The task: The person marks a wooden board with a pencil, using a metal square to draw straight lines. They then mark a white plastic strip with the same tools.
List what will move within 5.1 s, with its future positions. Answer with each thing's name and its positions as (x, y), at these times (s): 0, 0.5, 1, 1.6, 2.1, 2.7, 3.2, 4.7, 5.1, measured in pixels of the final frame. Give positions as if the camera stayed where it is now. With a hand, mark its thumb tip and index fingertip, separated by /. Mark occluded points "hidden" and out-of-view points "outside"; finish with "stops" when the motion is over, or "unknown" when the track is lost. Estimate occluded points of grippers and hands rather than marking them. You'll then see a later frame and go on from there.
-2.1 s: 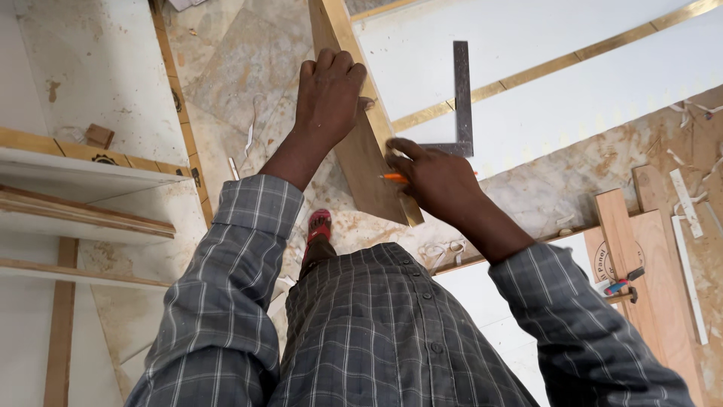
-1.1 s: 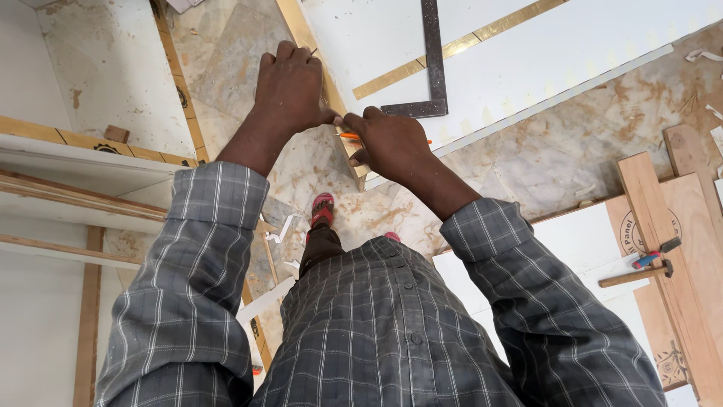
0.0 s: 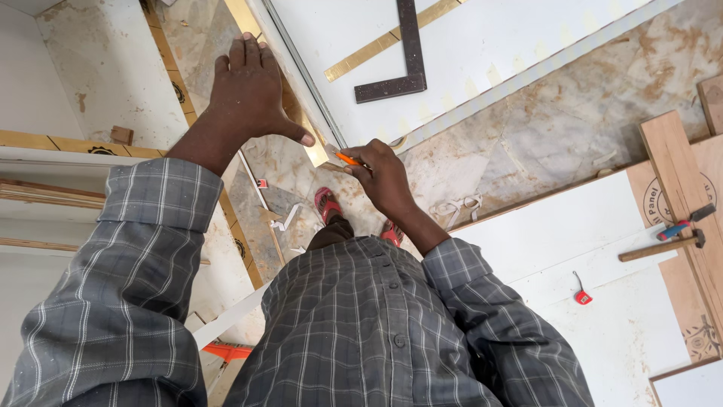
edge banding strip, white with a gold face: (255, 32) (257, 28) (257, 24) (256, 22) (253, 16) (239, 16) (234, 25) (294, 28) (302, 39)
orange and white pen: (361, 165) (350, 160) (349, 162) (348, 161) (373, 156) (326, 160) (331, 173) (381, 187) (386, 207)
left hand: (307, 148)/(260, 45) (311, 150)/(264, 44) (311, 148)/(264, 41) (312, 148)/(264, 40) (313, 147)/(265, 39) (309, 146)/(264, 48) (309, 145)/(260, 53) outside outside
right hand: (348, 171)/(346, 155) (335, 162)/(337, 154) (340, 166)/(343, 159) (336, 165)/(339, 157) (365, 155)/(366, 150) (312, 161)/(303, 145) (306, 170)/(301, 154) (371, 183)/(355, 148) (382, 196)/(371, 158)

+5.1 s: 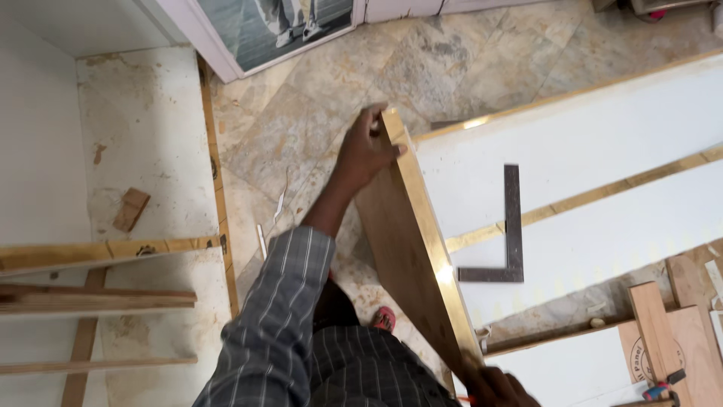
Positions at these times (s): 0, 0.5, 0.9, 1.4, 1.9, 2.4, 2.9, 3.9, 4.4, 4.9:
edge banding strip, white with a gold face: (436, 242) (429, 213) (431, 190) (455, 280) (443, 267) (424, 224) (446, 232) (450, 216) stops
orange and white pen: (480, 401) hidden hidden hidden hidden outside (512, 280) (440, 117) (427, 123) (432, 121)
left hand: (406, 146)/(386, 102) (416, 184)/(392, 137) (428, 189)/(419, 156) (432, 183)/(422, 151) (418, 164)/(409, 147) (419, 196)/(402, 126) (433, 211)/(411, 132) (444, 203)/(410, 134) stops

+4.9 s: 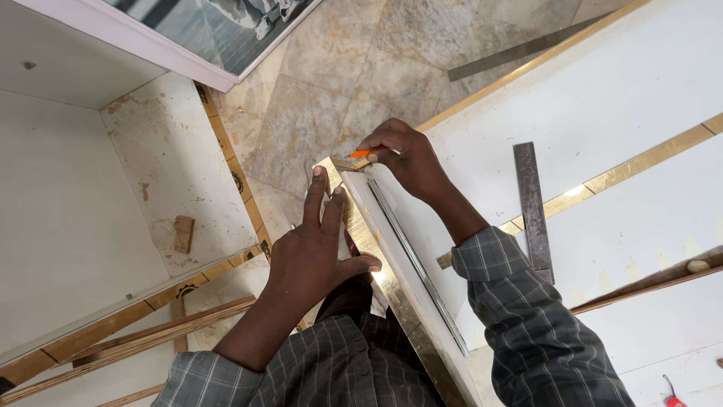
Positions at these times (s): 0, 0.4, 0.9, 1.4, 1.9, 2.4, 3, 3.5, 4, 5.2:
edge banding strip, white with a gold face: (386, 280) (388, 283) (389, 281) (390, 283) (391, 286) (391, 285) (389, 284) (387, 284) (392, 279) (433, 336)
orange and white pen: (368, 153) (360, 159) (355, 156) (353, 154) (350, 149) (351, 151) (358, 152) (361, 163) (423, 210) (459, 375)
left hand: (380, 269)/(335, 189) (382, 269)/(337, 191) (383, 269)/(338, 190) (382, 270)/(337, 189) (381, 270)/(336, 187) (381, 270)/(336, 187) (379, 269)/(336, 186) (378, 269)/(334, 186) (381, 262)/(338, 181) (368, 304)/(392, 267)
right hand: (369, 158)/(363, 149) (364, 161)/(354, 153) (361, 157)/(351, 153) (357, 156)/(348, 153) (356, 155)/(346, 151) (357, 158)/(344, 151) (356, 161)/(351, 153) (355, 166)/(352, 162) (400, 231)/(417, 214) (455, 360)/(466, 368)

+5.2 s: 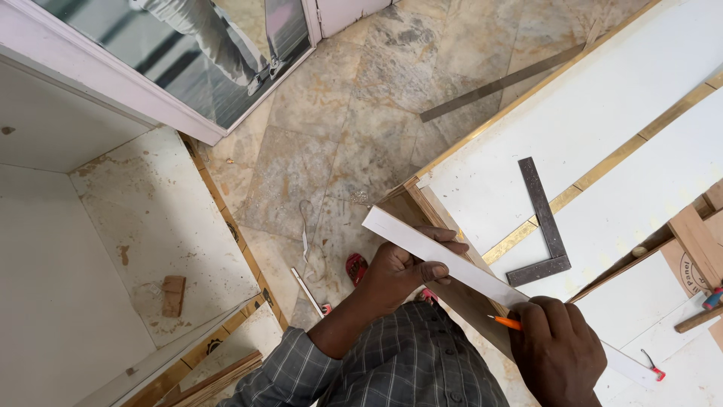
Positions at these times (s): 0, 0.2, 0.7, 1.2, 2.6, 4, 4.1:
edge banding strip, white with a gold face: (497, 289) (496, 294) (512, 335) outside outside outside outside
orange and white pen: (522, 327) (524, 332) (542, 374) outside outside outside outside
left hand: (444, 265)/(453, 234) (443, 272)/(455, 241) (453, 310)/(468, 279) (501, 371)/(521, 340) (530, 378)/(544, 346) (562, 387)/(583, 394) (560, 393)/(579, 399)
right hand: (513, 317)/(527, 318) (511, 322)/(528, 323) (521, 360)/(538, 350) outside outside outside outside

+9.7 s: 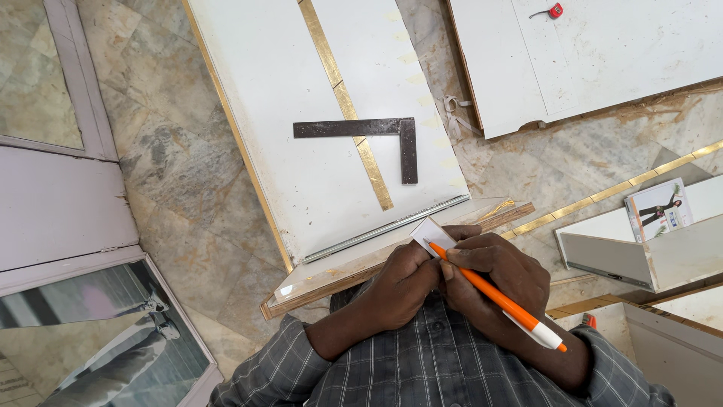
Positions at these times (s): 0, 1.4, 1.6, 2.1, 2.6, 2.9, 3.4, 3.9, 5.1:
edge banding strip, white with a gold face: (434, 237) hidden (279, 106) (315, 229) (357, 232) (385, 254) (398, 268) (394, 271) (400, 269)
orange and white pen: (496, 295) (434, 113) (415, 110) (441, 96) (585, 99) (532, 191) (527, 217) (521, 224) (621, 220)
dark metal try square: (375, 127) (381, 111) (387, 110) (401, 94) (505, 25) (397, 127) (392, 162) (394, 169) (398, 168)
left hand: (445, 262)/(470, 241) outside/(27, 107) (275, 118)/(299, 123) (328, 139)/(350, 128) (373, 144)/(391, 131) (422, 164)/(434, 159) (441, 206)/(453, 204) (435, 202)/(447, 201) (443, 195)/(452, 202)
right hand: (442, 264)/(458, 255) (421, 125)/(429, 105) (397, 124)/(415, 104) (418, 109)/(429, 101) (543, 91)/(538, 81) (490, 190)/(487, 178) (476, 214)/(473, 203) (473, 221)/(470, 211) (568, 179)/(552, 147)

